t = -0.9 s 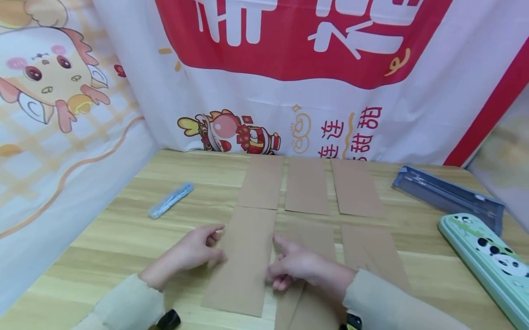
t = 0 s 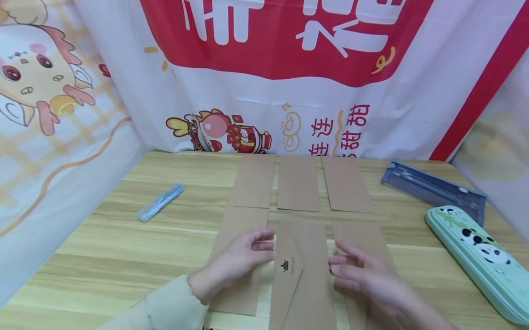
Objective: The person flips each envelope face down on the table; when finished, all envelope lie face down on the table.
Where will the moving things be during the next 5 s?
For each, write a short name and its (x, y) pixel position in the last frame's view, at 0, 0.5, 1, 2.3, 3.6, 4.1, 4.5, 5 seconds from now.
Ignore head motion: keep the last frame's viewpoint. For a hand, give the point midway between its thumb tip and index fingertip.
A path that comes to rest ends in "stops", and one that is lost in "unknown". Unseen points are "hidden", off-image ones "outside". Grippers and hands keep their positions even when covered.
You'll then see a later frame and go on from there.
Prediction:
brown paper envelope: (302, 273) (300, 272) (295, 266) (283, 257) (289, 253) (294, 238) (300, 231) (304, 239)
left hand: (271, 242) (274, 245) (270, 234) (283, 218) (287, 215) (276, 214) (264, 220) (270, 230)
right hand: (331, 254) (327, 253) (317, 243) (287, 239) (281, 232) (308, 224) (323, 220) (324, 230)

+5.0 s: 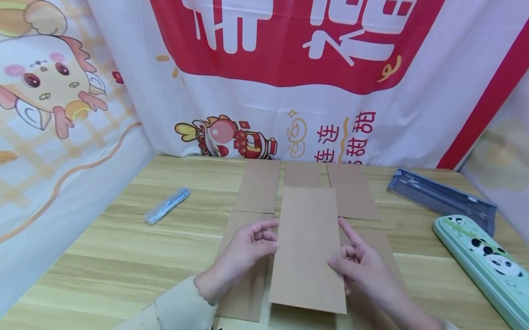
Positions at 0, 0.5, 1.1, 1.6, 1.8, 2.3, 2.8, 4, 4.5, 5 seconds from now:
brown paper envelope: (309, 245) (308, 265) (303, 269) stops
brown paper envelope: (373, 278) (373, 278) (373, 278) (373, 278) (373, 278) (373, 278) (373, 278) (372, 276) (362, 272) (343, 270)
left hand: (275, 235) (276, 258) (273, 265) (274, 265) (276, 264) (287, 251) (314, 244) (340, 248) (328, 242) (314, 237)
right hand: (330, 235) (326, 258) (321, 265) (320, 265) (320, 265) (338, 254) (387, 252) (398, 257) (378, 255) (356, 254)

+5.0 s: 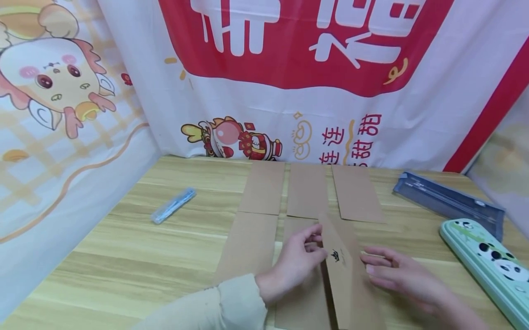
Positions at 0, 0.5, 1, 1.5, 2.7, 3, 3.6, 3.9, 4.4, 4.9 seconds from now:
brown paper envelope: (349, 272) (350, 268) (364, 265) (374, 264) (378, 262) (386, 254) (390, 245) (384, 250) (384, 264) (381, 274)
left hand: (319, 239) (333, 228) (359, 225) (370, 225) (355, 226) (343, 233) (345, 235) (341, 235) (347, 247) (346, 256)
right hand: (362, 257) (354, 256) (359, 257) (385, 237) (377, 239) (397, 232) (414, 233) (403, 238) (402, 258) (397, 268)

